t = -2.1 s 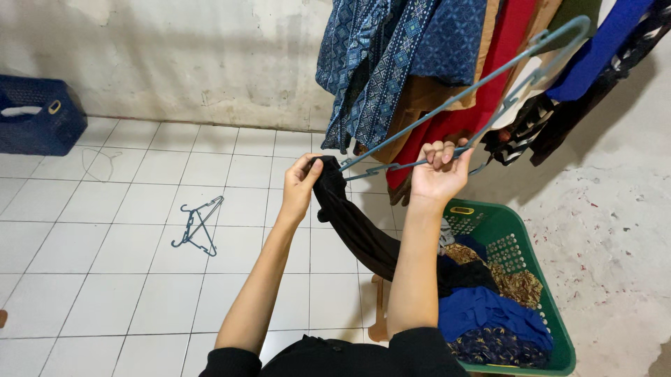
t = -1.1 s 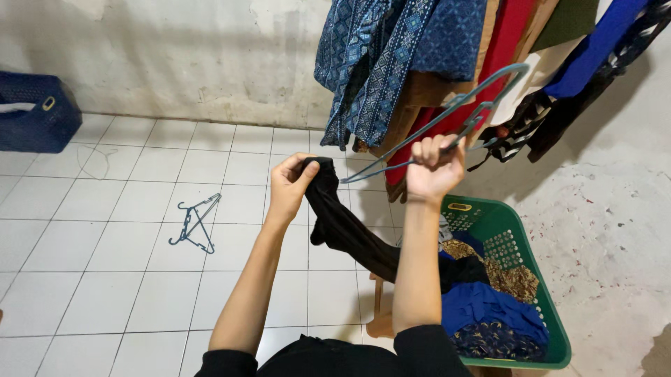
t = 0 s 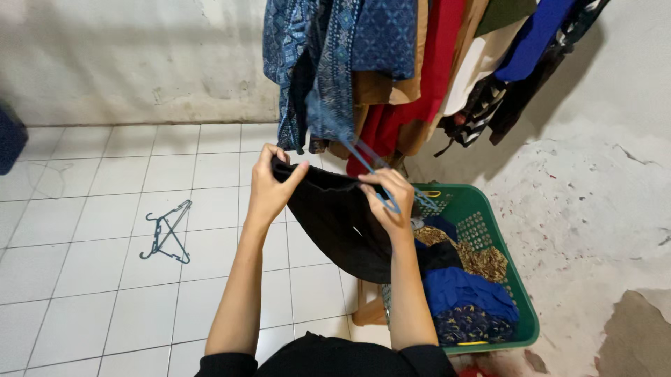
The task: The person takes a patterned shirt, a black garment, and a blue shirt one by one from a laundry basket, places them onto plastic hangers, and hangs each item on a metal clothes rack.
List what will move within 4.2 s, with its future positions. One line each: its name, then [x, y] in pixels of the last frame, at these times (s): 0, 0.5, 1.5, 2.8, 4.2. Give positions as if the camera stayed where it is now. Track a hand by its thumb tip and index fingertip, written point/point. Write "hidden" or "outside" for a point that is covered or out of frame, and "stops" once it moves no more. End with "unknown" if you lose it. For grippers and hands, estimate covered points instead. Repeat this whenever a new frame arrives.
black garment: [341, 230] [366, 253] [360, 221] [364, 236] [365, 230]
blue plastic hanger: [367, 168] [488, 161] [366, 162] [369, 178] [362, 172]
left hand: [306, 164]/[286, 160] [366, 171]/[346, 161] [324, 128]/[317, 129] [323, 173]/[309, 166] [302, 174]/[289, 174]
right hand: [363, 186]/[365, 179] [530, 204]/[524, 189] [410, 169]/[400, 170] [384, 157]/[385, 159] [456, 184]/[457, 182]

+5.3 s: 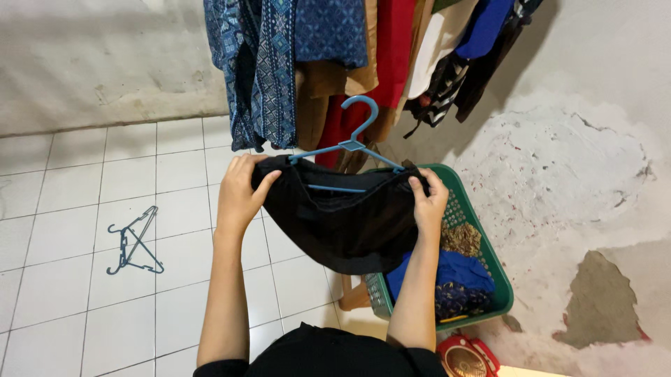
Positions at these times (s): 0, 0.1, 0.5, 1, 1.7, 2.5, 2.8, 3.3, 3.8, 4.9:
black garment: [346, 228] [343, 230] [318, 223] [201, 204] [23, 155] outside outside outside outside outside
blue plastic hanger: [344, 168] [343, 167] [292, 156] [121, 130] outside outside outside outside outside outside
left hand: [278, 171]/[265, 161] [275, 170]/[261, 163] [222, 168]/[209, 170] [37, 156]/[24, 157] outside outside outside outside outside outside
right hand: [411, 177]/[414, 172] [408, 176]/[413, 171] [367, 155]/[370, 150] [245, 120]/[249, 112] [163, 43]/[167, 41] outside outside outside outside outside

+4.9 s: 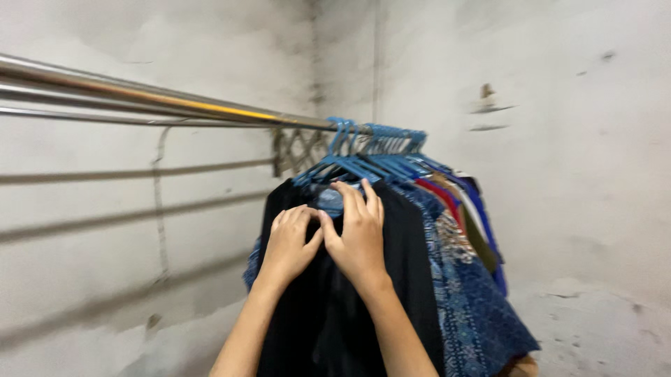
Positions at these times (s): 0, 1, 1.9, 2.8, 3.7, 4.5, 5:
left hand: [322, 228]/[316, 216] outside outside outside outside outside outside
right hand: [323, 215]/[336, 187] outside outside outside outside outside outside

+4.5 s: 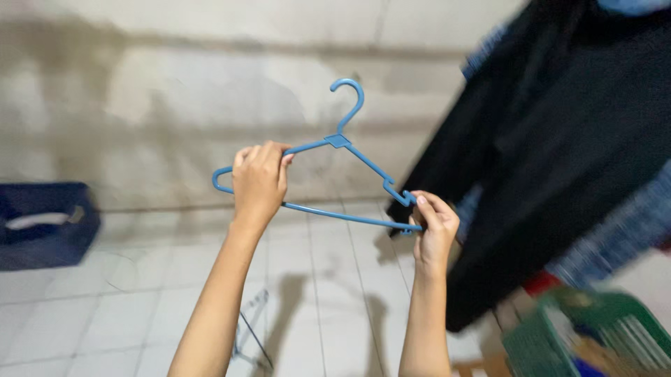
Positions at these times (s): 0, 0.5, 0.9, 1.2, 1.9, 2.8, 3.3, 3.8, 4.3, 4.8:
blue plastic hanger: [330, 176] [458, 289] [596, 357] outside outside outside outside outside outside outside
left hand: [292, 155]/[288, 152] [435, 260]/[434, 259] [573, 322]/[575, 319] outside outside outside outside outside outside outside
right hand: [419, 198]/[413, 195] [550, 347]/[543, 342] outside outside outside outside outside outside outside outside

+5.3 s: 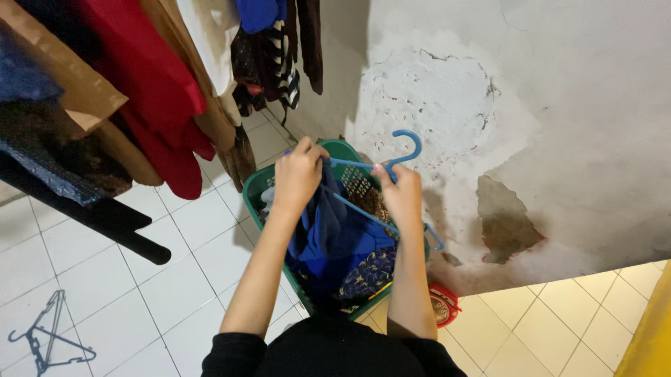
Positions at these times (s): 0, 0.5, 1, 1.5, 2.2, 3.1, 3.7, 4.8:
blue plastic hanger: [369, 188] [353, 187] [359, 180] [338, 134] [313, 150] [292, 168] [313, 179] [327, 158]
blue shirt: [330, 230] [323, 223] [330, 218] [319, 216] [321, 219] [325, 211] [326, 215] [321, 210]
left hand: [321, 158]/[325, 155] [333, 171]/[327, 164] [330, 167]/[323, 155] [299, 148]/[296, 145] [280, 160]/[284, 155] [245, 167]/[247, 161] [271, 176]/[267, 170] [279, 152]/[271, 149]
right hand: [376, 167]/[376, 173] [357, 165]/[359, 168] [370, 165]/[372, 167] [387, 171]/[396, 170] [338, 178]/[337, 174] [404, 179]/[401, 174] [405, 158]/[404, 161] [378, 160]/[380, 154]

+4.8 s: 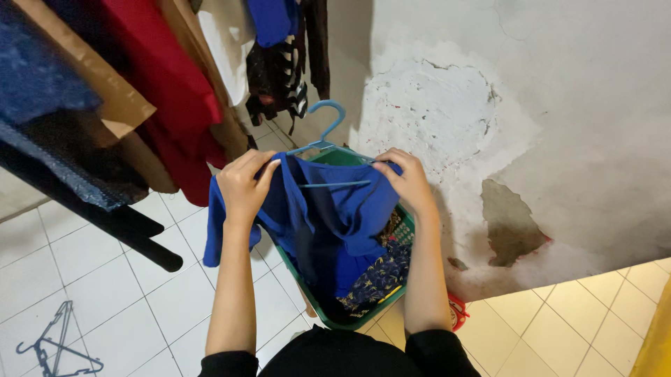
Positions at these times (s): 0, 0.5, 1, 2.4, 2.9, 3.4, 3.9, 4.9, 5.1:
blue plastic hanger: [325, 164] [331, 151] [337, 132] outside outside outside outside outside outside
blue shirt: [320, 215] [333, 211] [334, 207] outside outside outside outside outside outside
left hand: [279, 159]/[271, 156] [265, 151]/[262, 148] [244, 142]/[247, 139] outside outside outside outside outside outside
right hand: [375, 166]/[376, 161] [399, 153]/[402, 148] [408, 133]/[412, 127] outside outside outside outside outside outside

